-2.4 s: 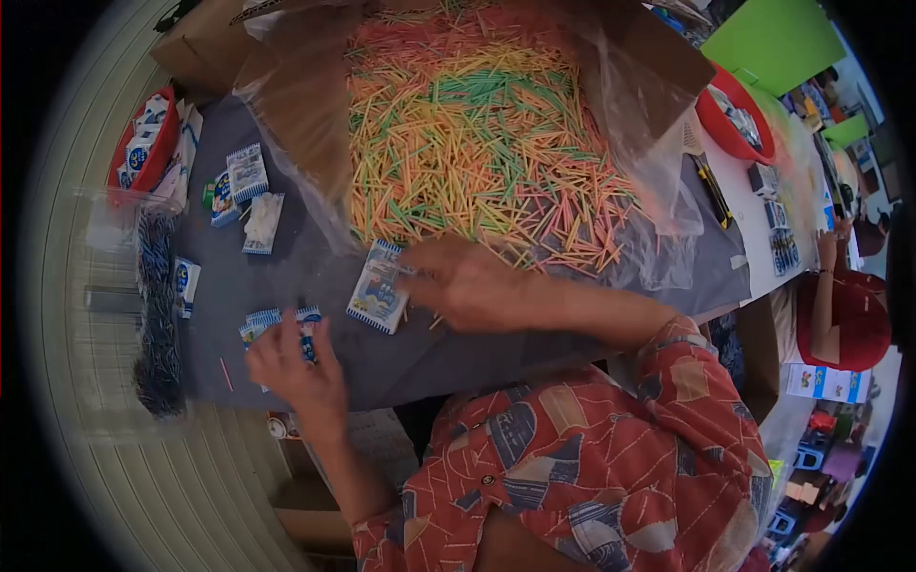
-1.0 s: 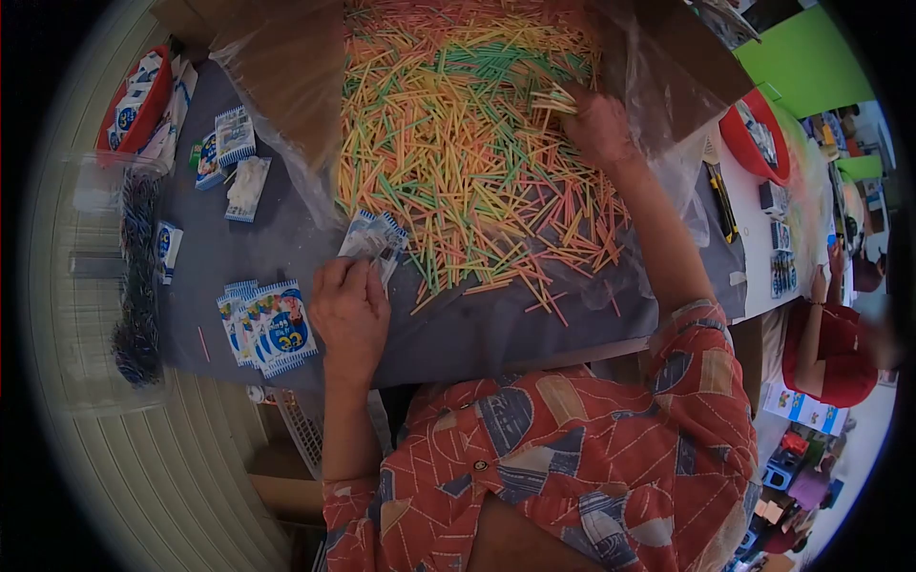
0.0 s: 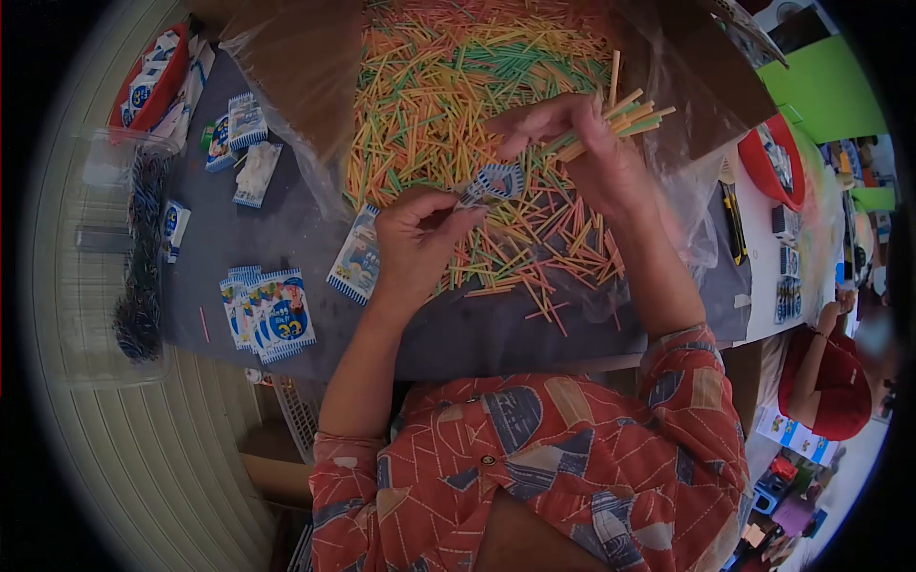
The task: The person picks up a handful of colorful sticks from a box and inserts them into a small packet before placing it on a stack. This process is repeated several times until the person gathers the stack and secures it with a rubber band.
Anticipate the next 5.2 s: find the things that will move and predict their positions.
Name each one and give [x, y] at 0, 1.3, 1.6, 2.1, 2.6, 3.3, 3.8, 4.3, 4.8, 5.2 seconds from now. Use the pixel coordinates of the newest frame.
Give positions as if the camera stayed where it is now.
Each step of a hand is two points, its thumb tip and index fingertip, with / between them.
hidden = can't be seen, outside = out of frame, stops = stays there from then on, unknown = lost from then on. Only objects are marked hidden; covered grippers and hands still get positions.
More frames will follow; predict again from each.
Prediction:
blue and white candy packet: [484, 190] [304, 311] [283, 308] stops
blue and white candy packet: [358, 257] [358, 257] [358, 257] [368, 240] [363, 247] [419, 231] [484, 182] [380, 250] [303, 307] [303, 318]
blue and white candy packet: hidden hidden hidden hidden hidden hidden [360, 260] [360, 260] [360, 260] [374, 238]
handful of green sticks: hidden hidden hidden hidden [554, 75] [542, 138] [538, 150] hidden hidden hidden
left hand: [475, 214]/[466, 209] [308, 330]/[298, 321] [275, 312]/[252, 302] [391, 275]/[378, 257] [366, 269]/[360, 255] [408, 251]/[400, 242] [477, 212]/[471, 197] [460, 232]/[459, 209] [296, 308]/[276, 291] [395, 269]/[385, 254]
right hand: [591, 99]/[517, 119] [452, 232]/[433, 206] [538, 74]/[515, 54] [525, 60]/[528, 50] [511, 67]/[514, 72] [544, 90]/[495, 135] [527, 112]/[475, 159] [434, 216]/[395, 196] [558, 154]/[537, 105] [562, 107]/[550, 86]

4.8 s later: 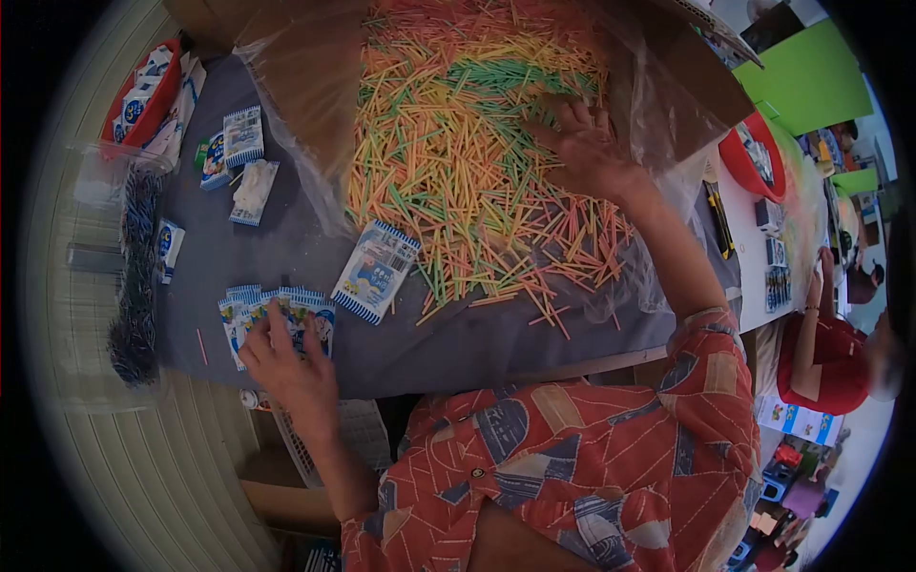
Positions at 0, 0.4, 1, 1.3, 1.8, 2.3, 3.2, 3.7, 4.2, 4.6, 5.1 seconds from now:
blue and white candy packet: [375, 272] [381, 250] [376, 245] [370, 249] [460, 211] [492, 183] [310, 339] stops
blue and white candy packet: hidden hidden hidden hidden [361, 267] [361, 267] [380, 250] stops
handful of colorful sticks: hidden hidden [552, 91] [580, 87] [518, 154] hidden hidden hidden hidden hidden hidden
handful of colorful sticks: hidden hidden hidden hidden hidden hidden hidden [589, 81] [568, 100] [525, 137] [582, 102]
left hand: [303, 324]/[282, 307] [401, 281]/[390, 267] [388, 276]/[384, 261] [363, 277]/[361, 268] [451, 235]/[444, 218] [485, 207]/[479, 183] [399, 285]/[381, 265] [387, 279]/[378, 271] [381, 302]/[380, 266] [387, 289]/[388, 279] [384, 289]/[381, 285]
right hand: [551, 164]/[530, 118] [551, 120]/[539, 100] [514, 98]/[513, 86] [552, 67]/[529, 72] [470, 135]/[434, 166] [492, 117]/[447, 121] [570, 115]/[571, 101] [564, 91]/[559, 91] [547, 109]/[533, 109] [532, 168]/[517, 159] [561, 105]/[555, 104]

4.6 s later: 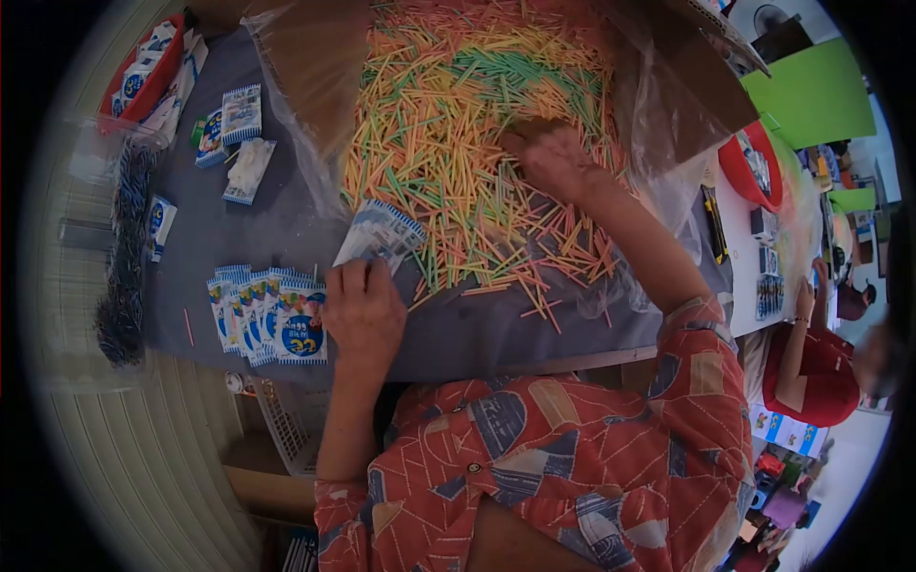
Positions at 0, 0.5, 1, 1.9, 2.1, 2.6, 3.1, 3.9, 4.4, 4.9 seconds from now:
blue and white candy packet: [375, 239] [376, 236] [374, 238] [472, 189] [472, 235] [308, 313] stops
blue and white candy packet: hidden hidden hidden [363, 254] [363, 254] [363, 254] [376, 230] stops
handful of colorful sticks: [527, 129] [586, 97] [563, 117] hidden hidden hidden hidden hidden hidden hidden
handful of colorful sticks: hidden hidden hidden hidden hidden hidden hidden [527, 93] [523, 104] [575, 83]
left hand: [380, 273]/[381, 263] [376, 273]/[373, 269] [371, 271]/[363, 262] [455, 233]/[447, 208] [456, 255]/[451, 232] [328, 303]/[310, 288] [390, 258]/[382, 238] [389, 262]/[388, 247] [375, 263]/[375, 253] [381, 268]/[377, 247]
right hand: [532, 160]/[517, 150] [565, 99]/[560, 98] [571, 75]/[526, 90] [483, 117]/[421, 113] [428, 199]/[385, 203] [561, 144]/[557, 131] [550, 105]/[560, 95] [544, 104]/[534, 90] [509, 117]/[513, 94] [548, 73]/[520, 69]

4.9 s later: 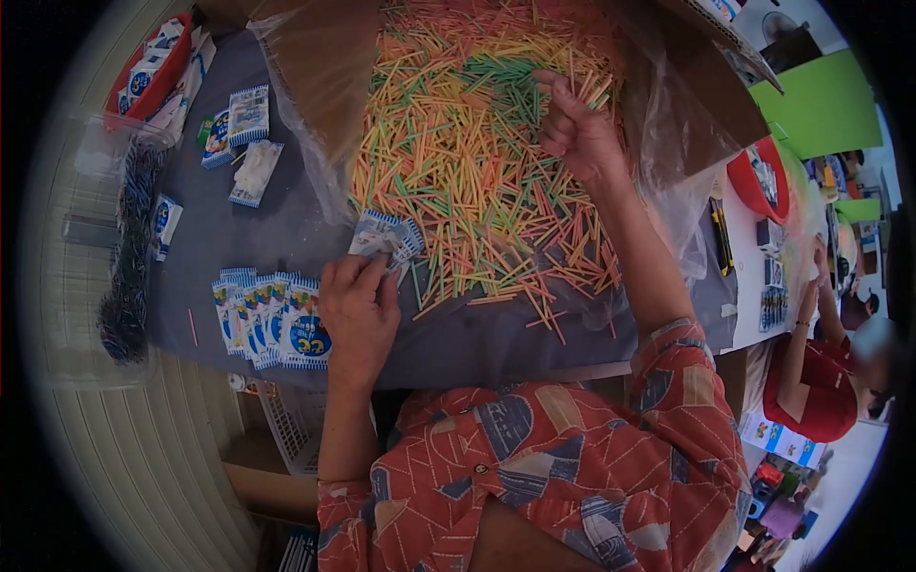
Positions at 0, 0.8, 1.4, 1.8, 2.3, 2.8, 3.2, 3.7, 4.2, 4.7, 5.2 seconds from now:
blue and white candy packet: [378, 240] [479, 218] [461, 244] [329, 322] stops
blue and white candy packet: hidden [369, 261] [369, 261] [369, 261] [384, 244] [385, 238] [379, 238] [377, 244] [427, 245] [492, 230] [422, 270]
handful of colorful sticks: [587, 94] [574, 158] hidden hidden hidden hidden hidden hidden hidden hidden hidden
handful of colorful sticks: hidden hidden hidden hidden hidden [593, 118] [564, 126] [522, 136] [607, 126] [540, 180] hidden
left hand: [388, 277]/[384, 255] [471, 251]/[460, 235] [463, 256]/[458, 234] [312, 318]/[302, 302] [399, 282]/[399, 258] [389, 277]/[387, 243] [387, 272]/[389, 259] [395, 282]/[391, 273] [407, 267]/[400, 256] [473, 254]/[468, 239] [464, 270]/[466, 252]
right hand: [560, 83]/[532, 78] [578, 129]/[488, 132] [436, 191]/[395, 200] [595, 176]/[591, 150] [595, 152]/[590, 135] [579, 127]/[571, 125] [538, 124]/[530, 124] [508, 156]/[517, 138] [580, 125]/[567, 117] [502, 174]/[454, 196] [442, 231]/[406, 215]

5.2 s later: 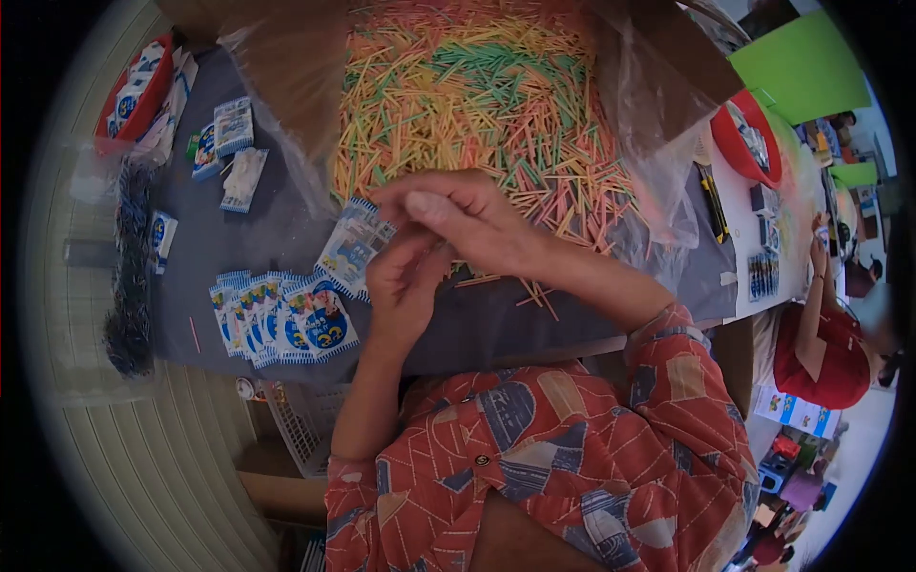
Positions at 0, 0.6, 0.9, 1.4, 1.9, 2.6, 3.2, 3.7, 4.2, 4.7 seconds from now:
blue and white candy packet: [388, 257] [319, 313] stops
blue and white candy packet: [355, 247] [355, 247] [366, 217] [353, 225] [369, 221] [418, 198] [459, 178] [472, 156] [485, 145] [460, 213]
handful of colorful sticks: hidden hidden [518, 114] [551, 107] [580, 84] [545, 100] [525, 116] [517, 122] hidden hidden
left hand: [444, 251]/[443, 232] [360, 281]/[343, 252] [391, 255]/[381, 230] [379, 250]/[367, 233] [369, 251]/[363, 233] [424, 227]/[413, 217] [459, 204]/[448, 191] [475, 184]/[466, 167] [493, 163]/[482, 151] [448, 241]/[442, 216]
right hand: [410, 209]/[378, 199] [553, 125]/[510, 109] [539, 119]/[522, 109] [527, 103]/[526, 98] [557, 72]/[539, 82] [523, 81]/[487, 113] [509, 83]/[464, 115] [485, 108]/[448, 118] [475, 98]/[442, 106] [510, 199]/[500, 191]

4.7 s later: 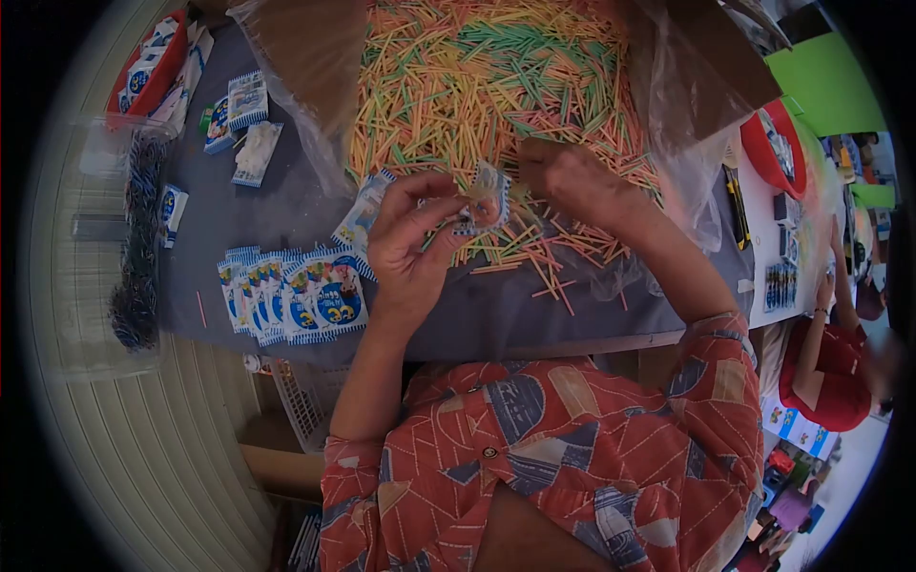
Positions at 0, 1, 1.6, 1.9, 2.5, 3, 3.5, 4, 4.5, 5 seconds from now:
blue and white candy packet: [482, 200] [479, 224] [411, 290] [386, 322] [331, 296] [324, 308] stops
blue and white candy packet: [365, 217] [365, 217] [365, 217] [365, 217] [365, 217] [386, 206] [386, 208] [384, 210] [383, 212] [482, 180]
handful of colorful sticks: hidden hidden hidden hidden hidden hidden [564, 63] [579, 68] [589, 79] [567, 125]
left hand: [466, 227]/[462, 200] [476, 235]/[474, 221] [411, 288]/[409, 278] [382, 319]/[374, 303] [317, 314]/[301, 266] [399, 244]/[392, 227] [393, 245]/[391, 232] [390, 242]/[389, 231] [389, 244]/[387, 239] [476, 204]/[466, 202]
right hand: [533, 186]/[523, 177] [498, 208]/[473, 189] [426, 291]/[385, 267] [403, 301]/[381, 296] [554, 190]/[538, 173] [567, 95]/[575, 91] [564, 80]/[564, 70] [553, 71]/[542, 63] [568, 69]/[537, 72] [585, 91]/[480, 118]

